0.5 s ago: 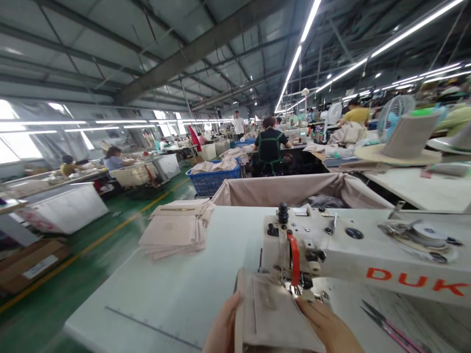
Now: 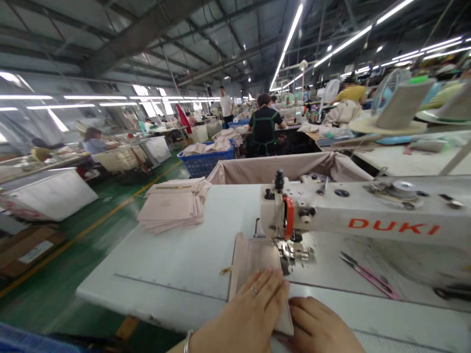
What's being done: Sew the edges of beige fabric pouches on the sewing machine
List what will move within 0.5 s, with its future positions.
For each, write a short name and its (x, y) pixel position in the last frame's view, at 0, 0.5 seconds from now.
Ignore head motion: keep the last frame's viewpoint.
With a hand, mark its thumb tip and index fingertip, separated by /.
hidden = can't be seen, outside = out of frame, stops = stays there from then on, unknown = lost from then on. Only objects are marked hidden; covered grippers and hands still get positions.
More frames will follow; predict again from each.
left hand: (268, 322)/(289, 288) (258, 321)/(287, 297)
right hand: (285, 323)/(289, 335) (288, 342)/(284, 350)

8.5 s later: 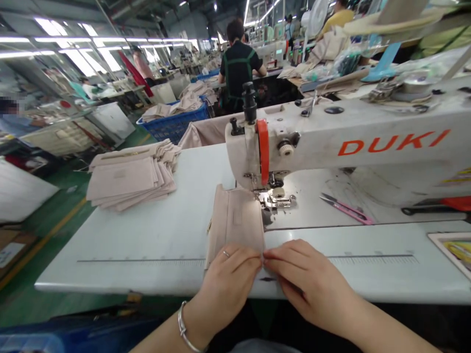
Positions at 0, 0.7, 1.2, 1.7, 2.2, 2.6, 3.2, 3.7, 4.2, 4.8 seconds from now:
beige fabric zipper pouch: (235, 230) (237, 216) (233, 195) (228, 182) (222, 181) (226, 232) (227, 229) (225, 212) (225, 195) (224, 201)
left hand: (257, 269)/(266, 267) (255, 245)/(265, 242) (254, 219)/(262, 218) (251, 203)/(257, 203) (248, 206)/(247, 204) (262, 262)/(268, 231) (258, 246)/(269, 230) (254, 230)/(264, 220) (250, 215)/(255, 210) (258, 213)/(262, 214)
right hand: (284, 274)/(261, 265) (277, 253)/(263, 250) (272, 227)/(258, 220) (271, 219)/(261, 214) (271, 221)/(263, 219) (275, 225)/(261, 225) (276, 229)/(263, 228) (277, 224)/(260, 216) (280, 207)/(278, 210) (270, 217)/(260, 217)

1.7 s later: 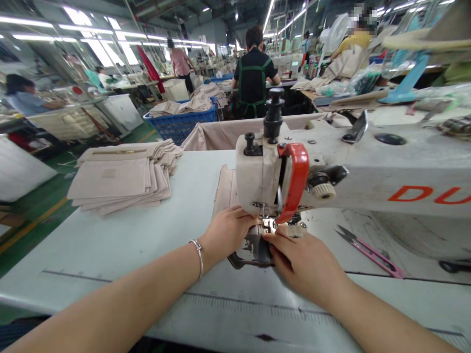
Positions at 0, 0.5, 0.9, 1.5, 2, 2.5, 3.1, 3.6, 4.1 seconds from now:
beige fabric zipper pouch: (230, 196) (223, 195) (221, 259) (222, 255) (222, 233) (225, 211) (222, 219) (224, 211) (224, 211)
left hand: (253, 224)/(259, 225) (249, 228)/(249, 225) (261, 306)/(272, 266) (257, 284)/(272, 264) (254, 261)/(268, 250) (251, 240)/(258, 234) (261, 240)/(265, 241) (258, 229)/(261, 231) (258, 228)/(261, 229)
right hand: (275, 248)/(263, 239) (275, 251)/(265, 247) (279, 258)/(263, 255) (280, 262)/(265, 259) (281, 255)/(262, 242) (288, 236)/(285, 239) (275, 247)/(263, 244) (275, 237)/(266, 232) (275, 236)/(266, 233)

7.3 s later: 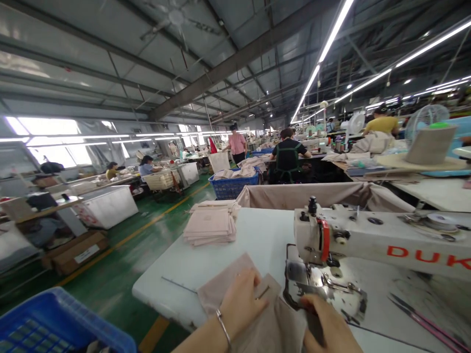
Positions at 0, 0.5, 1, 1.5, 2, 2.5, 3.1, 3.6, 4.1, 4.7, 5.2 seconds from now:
beige fabric zipper pouch: (258, 306) outside outside outside outside (257, 304) (275, 276) (277, 281) (277, 278) (281, 277) (277, 272)
left hand: (263, 300)/(260, 290) (283, 317)/(286, 310) (286, 315)/(283, 303) (280, 311)/(281, 305) (278, 308)/(279, 305) (283, 280)/(285, 282) (303, 284)/(312, 276) (307, 291)/(315, 282) (309, 298)/(316, 282) (304, 289)/(316, 282) (312, 301)/(321, 294)

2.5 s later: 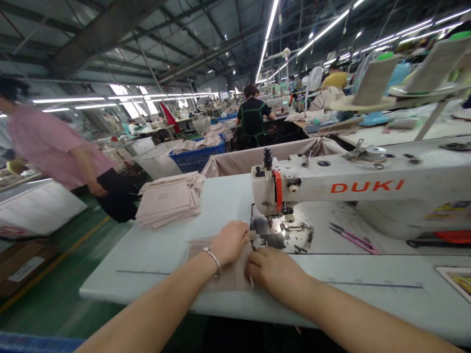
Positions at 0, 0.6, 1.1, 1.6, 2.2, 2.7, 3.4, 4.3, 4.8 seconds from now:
beige fabric zipper pouch: (224, 265) (240, 236) (242, 240) (242, 237) (245, 236) (242, 231) (242, 224) stops
left hand: (248, 237)/(250, 238) (266, 235)/(273, 227) (268, 240)/(275, 231) (270, 245)/(276, 231) (265, 240)/(275, 231) (272, 247)/(280, 239) (272, 244)/(278, 243) stops
right hand: (256, 274)/(253, 277) (278, 253)/(273, 253) (282, 255)/(281, 258) (281, 254)/(278, 258) (286, 250)/(281, 249) (283, 262)/(272, 258) (289, 254)/(279, 253) (291, 257)/(276, 250) (291, 254)/(274, 245)

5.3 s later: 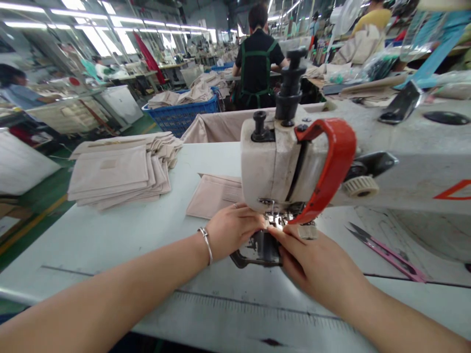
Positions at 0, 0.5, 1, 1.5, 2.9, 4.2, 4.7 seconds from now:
beige fabric zipper pouch: (224, 200) (222, 198) (240, 294) (238, 270) (240, 272) (238, 269) (234, 270)
left hand: (262, 227)/(268, 228) (259, 220)/(264, 221) (258, 240)/(271, 238) (224, 244)/(211, 230) (253, 335)/(268, 329) (251, 346)/(272, 336) (261, 346)/(269, 342)
right hand: (285, 251)/(269, 231) (285, 251)/(270, 235) (279, 259)/(265, 241) (279, 255)/(267, 244) outside/(275, 348) outside/(272, 352) unknown

